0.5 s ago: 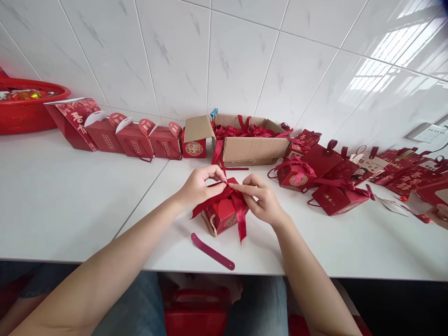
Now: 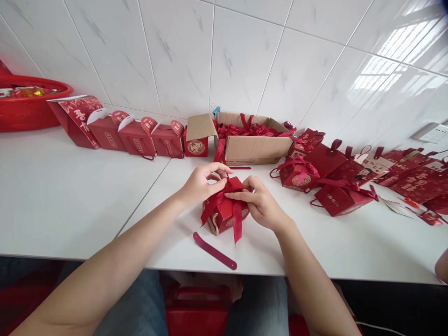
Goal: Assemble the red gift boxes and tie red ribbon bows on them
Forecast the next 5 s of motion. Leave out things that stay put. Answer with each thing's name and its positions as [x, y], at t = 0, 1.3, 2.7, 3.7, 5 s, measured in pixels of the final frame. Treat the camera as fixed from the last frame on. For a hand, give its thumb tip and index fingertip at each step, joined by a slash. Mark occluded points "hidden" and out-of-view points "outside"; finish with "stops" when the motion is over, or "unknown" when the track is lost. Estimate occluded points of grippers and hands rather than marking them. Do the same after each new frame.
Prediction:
left hand: [226, 181]/[232, 175] [227, 177]/[227, 180] [224, 174]/[225, 177] [227, 175]/[226, 177] [224, 172]/[229, 168]
right hand: [246, 195]/[224, 197] [248, 194]/[230, 191] [250, 192]/[232, 190] [246, 192]/[234, 190] [251, 190]/[244, 176]

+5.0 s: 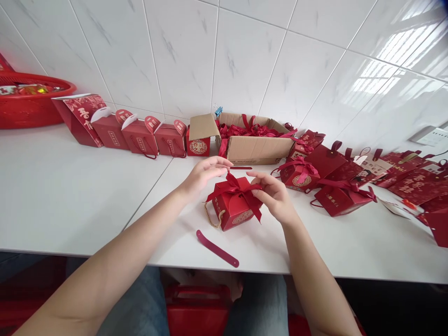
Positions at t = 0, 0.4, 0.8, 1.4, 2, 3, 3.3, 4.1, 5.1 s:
red gift box with ribbon bow: [232, 204] [231, 209] [229, 207] [222, 199] [220, 200] [224, 200] [231, 200] stops
left hand: [227, 170]/[232, 167] [240, 185]/[240, 185] [239, 186]/[236, 190] [220, 158]/[223, 171] [234, 182]/[228, 185] [235, 172]/[232, 180] [222, 178]/[233, 175] [234, 192]/[227, 196] [234, 175]/[230, 180]
right hand: [253, 189]/[247, 175] [249, 184]/[247, 175] [249, 184]/[251, 171] [251, 197]/[245, 186] [249, 199]/[241, 199] [257, 201]/[247, 200] [256, 187]/[253, 168] [250, 192]/[234, 188] [250, 192]/[234, 189]

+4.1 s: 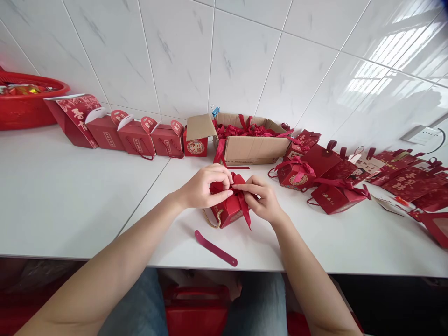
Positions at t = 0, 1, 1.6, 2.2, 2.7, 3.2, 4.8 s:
red gift box with ribbon bow: [227, 203] [227, 202] [226, 202] [227, 202] [232, 198] [279, 177] [300, 167]
left hand: [232, 192]/[224, 196] [231, 175]/[227, 180] [228, 174]/[224, 181] [232, 173]/[226, 177] [221, 163]/[225, 171] [227, 172]/[225, 175] [228, 176]/[224, 174]
right hand: [247, 192]/[232, 188] [248, 192]/[231, 189] [247, 193]/[230, 192] [244, 193]/[235, 179] [237, 210]/[243, 165] [270, 180]/[295, 168] [281, 177]/[281, 173]

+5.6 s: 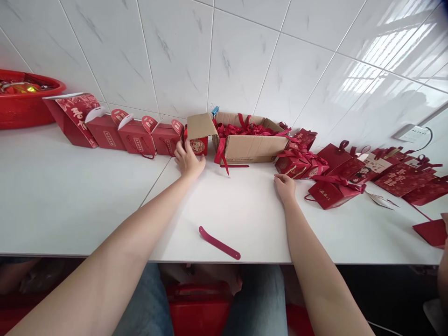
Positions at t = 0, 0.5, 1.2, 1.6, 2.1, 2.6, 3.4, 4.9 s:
red gift box with gold emblem: [197, 145] [204, 142] [204, 146] [205, 161] [207, 165] [208, 164] [226, 190] [225, 196]
red satin ribbon: [222, 155] [222, 155] [222, 155] [222, 155] [236, 187] [233, 216] [253, 172] [242, 183]
left hand: [202, 157]/[190, 141] [213, 151]/[200, 133] [207, 155]/[201, 141] [210, 173]/[206, 156] [212, 174]/[207, 159] [213, 174]/[207, 159] [216, 201]/[228, 179] [226, 193]/[232, 183]
right hand: [277, 179]/[274, 176] [275, 177]/[274, 173] [274, 175]/[271, 172] [225, 186]/[224, 174] [249, 213]/[245, 215] [279, 276]/[273, 285] [262, 164]/[262, 160] [250, 184]/[243, 187]

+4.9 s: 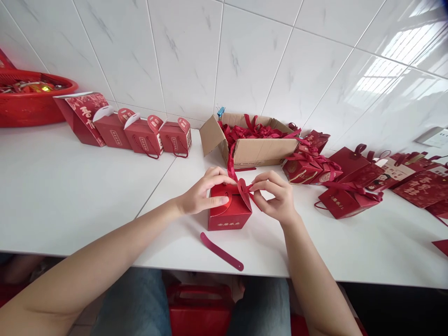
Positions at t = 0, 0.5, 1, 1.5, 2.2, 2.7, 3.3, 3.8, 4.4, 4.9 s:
red gift box with gold emblem: [229, 206] [230, 208] [230, 208] [229, 210] [223, 208] [227, 215] [227, 220] [227, 217] [230, 219] [228, 221]
red satin ribbon: [249, 189] [248, 190] [248, 190] [240, 191] [233, 183] [243, 195] [236, 200] [255, 187] [236, 190] [235, 187]
left hand: [230, 199]/[237, 188] [232, 194]/[239, 187] [234, 193]/[240, 187] [236, 192]/[233, 193] [217, 168]/[217, 171] [234, 190]/[234, 194] [232, 200]/[235, 204] [229, 195]/[233, 188] [230, 181]/[233, 180] [232, 185]/[235, 185]
right hand: [257, 189]/[249, 193] [255, 189]/[246, 192] [255, 189]/[247, 192] [249, 192]/[239, 194] [238, 204]/[237, 172] [255, 180]/[244, 198] [245, 202]/[238, 211] [257, 185]/[250, 195] [236, 195]/[246, 215] [231, 196]/[239, 216]

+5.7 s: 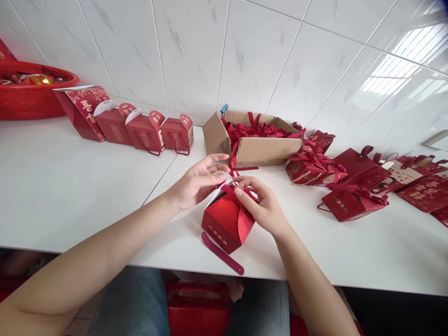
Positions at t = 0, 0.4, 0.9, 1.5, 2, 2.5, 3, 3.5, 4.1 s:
red gift box with gold emblem: [228, 220] [210, 196] [200, 185] [216, 194] [217, 192] [218, 189] [219, 191] [220, 189] [217, 169]
red satin ribbon: [230, 190] [215, 177] [209, 167] [227, 179] [229, 177] [236, 171] [232, 173] [229, 168] [226, 146]
left hand: [224, 177]/[228, 159] [187, 145]/[188, 141] [164, 133]/[167, 134] [213, 163]/[206, 165] [192, 177]/[187, 198] [200, 184]/[197, 196] [213, 158]/[216, 165] [208, 91]/[213, 114] [219, 66]/[213, 89]
right hand: [236, 190]/[236, 194] [243, 194]/[242, 174] [230, 192]/[237, 172] [243, 176]/[240, 190] [248, 180]/[247, 184] [257, 188]/[254, 186] [269, 173]/[260, 164] [283, 146]/[271, 149] [285, 91]/[274, 107]

